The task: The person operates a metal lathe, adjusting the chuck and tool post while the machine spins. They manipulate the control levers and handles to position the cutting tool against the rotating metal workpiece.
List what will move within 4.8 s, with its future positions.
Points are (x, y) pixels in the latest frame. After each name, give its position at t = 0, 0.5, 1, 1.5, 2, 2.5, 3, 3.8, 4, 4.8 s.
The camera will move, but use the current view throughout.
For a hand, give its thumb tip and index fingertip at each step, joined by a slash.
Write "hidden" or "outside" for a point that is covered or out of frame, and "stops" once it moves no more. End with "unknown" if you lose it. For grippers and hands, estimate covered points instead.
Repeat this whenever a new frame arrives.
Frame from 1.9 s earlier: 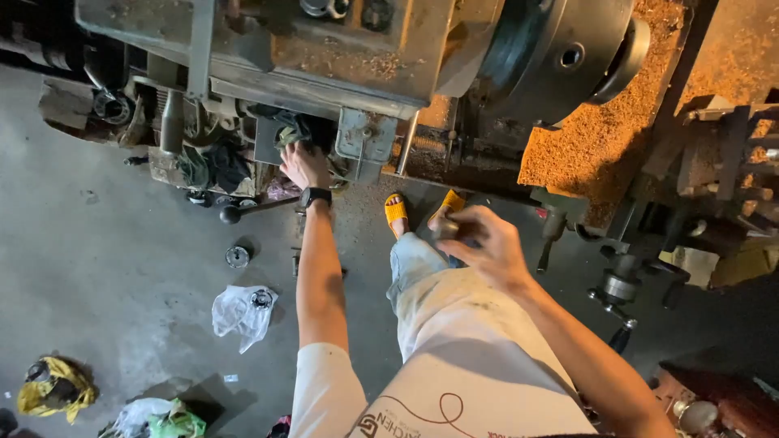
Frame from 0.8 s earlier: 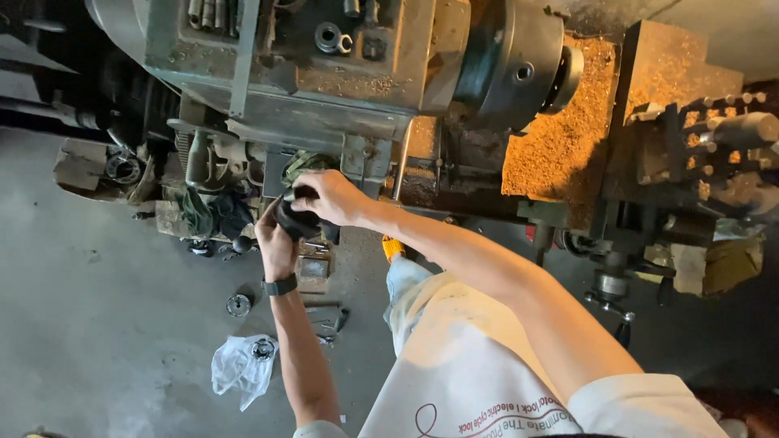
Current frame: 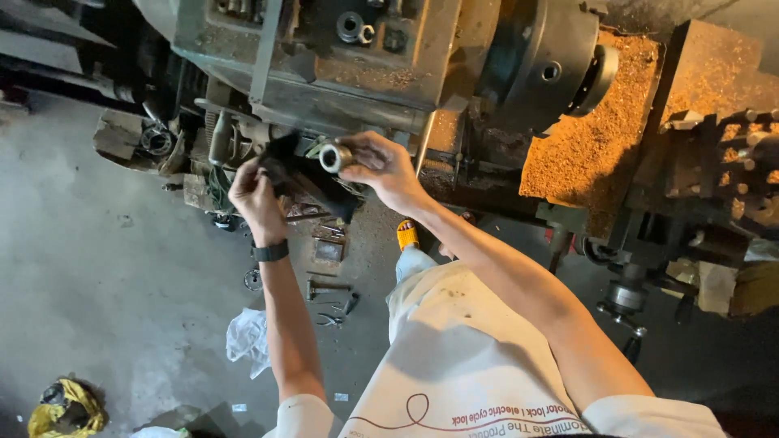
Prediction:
dark cloth rag: (307, 176) (330, 151) stops
short metal bushing: (333, 157) (486, 174) (613, 156) (653, 75) (621, 75) (695, 73) hidden hidden hidden hidden
thick metal washer: (351, 26) (351, 26) (351, 26) (351, 26) (351, 26) (351, 26) (410, 13) outside outside (694, 44)
round lathe chuck: (548, 67) (548, 67) (548, 67) (552, 50) (547, 50) (546, 62) (575, 44) (559, 51) stops
left hand: (264, 171)/(266, 161) (384, 200)/(376, 198) (623, 50)/(638, 27) (638, 14)/outside (635, 10)/outside (611, 18)/(608, 0) (597, 25)/(598, 12) (602, 35)/(599, 16) (602, 20)/(601, 9) (604, 20)/(602, 13)
right hand: (335, 175)/(339, 144) (495, 187)/(484, 160) (608, 161)/(619, 146) (649, 84)/(656, 64) (617, 87)/(619, 76) (680, 63)/(701, 49) (368, 43)/(384, 13) outside outside (747, 44)/(709, 32)

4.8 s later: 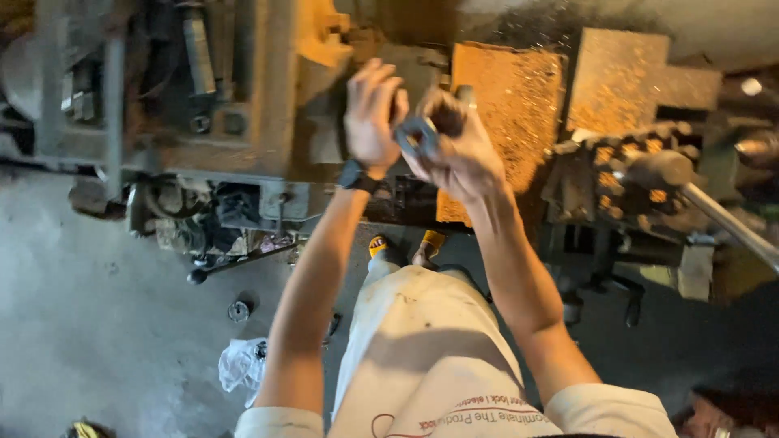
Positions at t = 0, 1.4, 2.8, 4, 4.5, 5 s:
thick metal washer: (417, 136) (477, 114) hidden hidden hidden hidden
small steel nut: (201, 124) (201, 124) (476, 166) (480, 121) stops
left hand: (397, 90)/(399, 81) (408, 81)/(409, 74) (401, 90)/(405, 82) (412, 83)/(415, 74) stops
right hand: (432, 147)/(424, 125) (473, 130)/(482, 92) (481, 162)/(481, 162) (500, 110)/(489, 136) (519, 98)/(490, 128) (523, 98)/(488, 101)

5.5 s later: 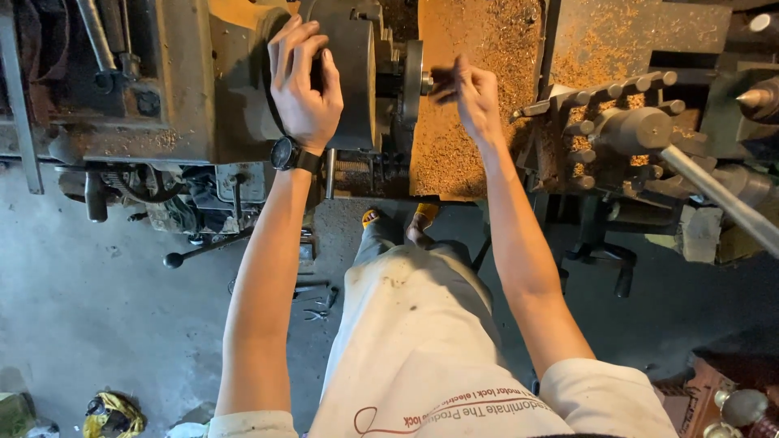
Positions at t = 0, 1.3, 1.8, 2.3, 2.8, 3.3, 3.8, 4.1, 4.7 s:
flat steel wrench: hidden (394, 161) (416, 248) (435, 126) (431, 100) (437, 112) (429, 109) (429, 123) (445, 129)
left hand: (323, 50)/(326, 41) (314, 55)/(330, 45) (334, 48)/(338, 47) (439, 113)/(440, 63) (354, 53)/(304, 4) (341, 40)/outside (338, 38)/(323, 0) (325, 30)/(317, 4) (298, 11)/outside
right hand: (459, 59)/(431, 79) (391, 156)/(396, 165) (416, 260)/(413, 259) (442, 117)/(430, 127) (436, 96)/(436, 115) (444, 115)/(437, 131) (437, 121)/(426, 108) (437, 140)/(424, 148) (444, 152)/(440, 181)

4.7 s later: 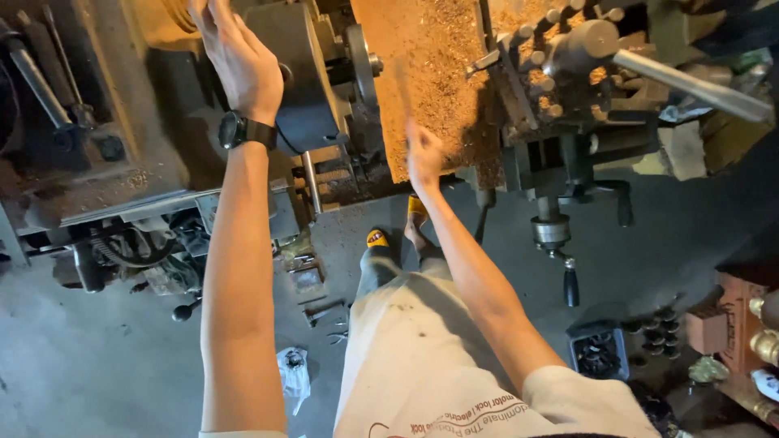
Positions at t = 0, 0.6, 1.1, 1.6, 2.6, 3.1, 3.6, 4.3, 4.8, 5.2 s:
flat steel wrench: (405, 100) (370, 165) hidden hidden hidden hidden hidden hidden hidden hidden
round lathe chuck: (296, 75) (295, 54) (298, 68) (323, 86) stops
cross-slide crank with dial: (556, 249) (556, 249) (556, 249) (556, 249) (556, 249) (556, 249) (556, 249) (556, 249) (545, 248) (529, 252)
black carriage handwheel: (599, 192) (599, 192) (599, 192) (599, 192) (599, 192) (580, 199) (597, 186) (592, 189) (572, 192) (564, 194)
lathe carriage with tool post: (572, 55) (572, 55) (572, 55) (572, 55) (572, 55) (572, 55) (572, 55) (572, 55) (515, 51) (539, 43)
small switch lever: hidden hidden hidden hidden (242, 222) (255, 213) stops
left hand: (231, 17)/outside (240, 14)/outside (241, 33)/outside (404, 235)/(403, 229) (251, 220)/(245, 240) (306, 225)/(317, 241) (500, 296)/(513, 308) (510, 277)/(501, 282) (579, 265)/(539, 251) (545, 272)/(525, 249)
right hand: (411, 121)/(415, 152) (372, 184)/(378, 159) (437, 240)/(436, 238) (537, 361)/(533, 366) unknown

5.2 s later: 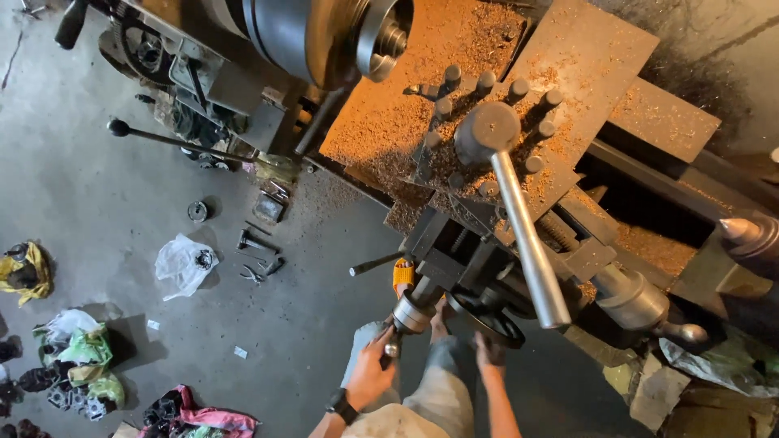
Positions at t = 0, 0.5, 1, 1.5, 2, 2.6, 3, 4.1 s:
cross-slide crank with dial: (399, 333) (385, 323) (378, 318) (372, 318) (374, 318) (379, 321) (382, 323) (382, 326)
black carriage handwheel: (486, 319) (467, 310) (460, 305) (462, 309) (463, 310) (461, 308) stops
lathe carriage with tool post: (489, 131) (447, 120) (438, 117) (445, 124) (436, 118) (439, 121) stops
left hand: (389, 360)/(395, 325) (376, 324)/(379, 317) (376, 327)/(359, 313) (379, 310)/(383, 309) (395, 315)/(392, 303) (407, 323)/(383, 306) (407, 320)/(377, 302) (406, 323)/(374, 307)
right hand: (479, 332)/(476, 340) (454, 316)/(460, 313) (415, 315)/(412, 322) (429, 296)/(443, 306) (488, 348)/(482, 349) (474, 316)/(495, 335) (494, 325)/(500, 338) (490, 319)/(488, 318)

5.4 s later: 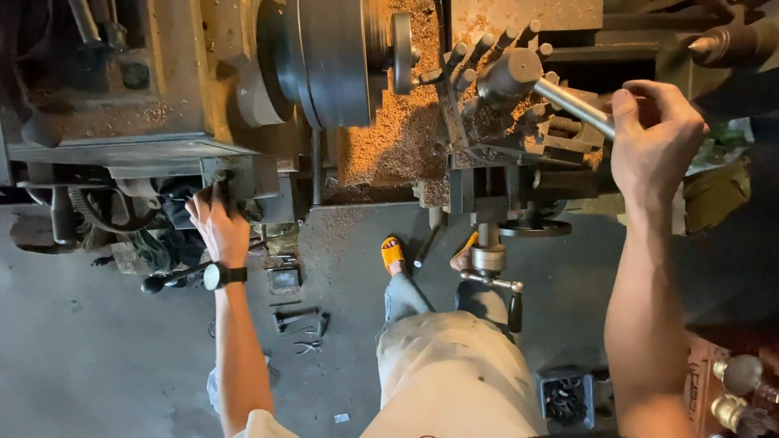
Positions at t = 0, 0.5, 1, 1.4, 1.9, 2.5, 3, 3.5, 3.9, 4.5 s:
round lathe chuck: (331, 58) (331, 58) (331, 58) (331, 58) (331, 58) (334, 32) (334, 60) (353, 63) (362, 68) (360, 63)
heavy metal socket tool: hidden hidden hidden hidden hidden hidden hidden (551, 238) outside outside
left hand: (225, 204)/(222, 179) (226, 199)/(222, 181) (225, 196)/(222, 178) (226, 198)/(222, 179) (305, 179)/(289, 159) (381, 49)/(345, 5) outside (306, 148)/(327, 133) (297, 103)/(305, 91) (294, 95)/(317, 78)
right hand: (622, 90)/(621, 87) (623, 88)/(625, 84) (622, 87)/(624, 83) (621, 88)/(624, 84) (624, 86)/(626, 82) (561, 205)/(570, 188) (557, 200)/(564, 176) (554, 228)/(559, 236) outside outside

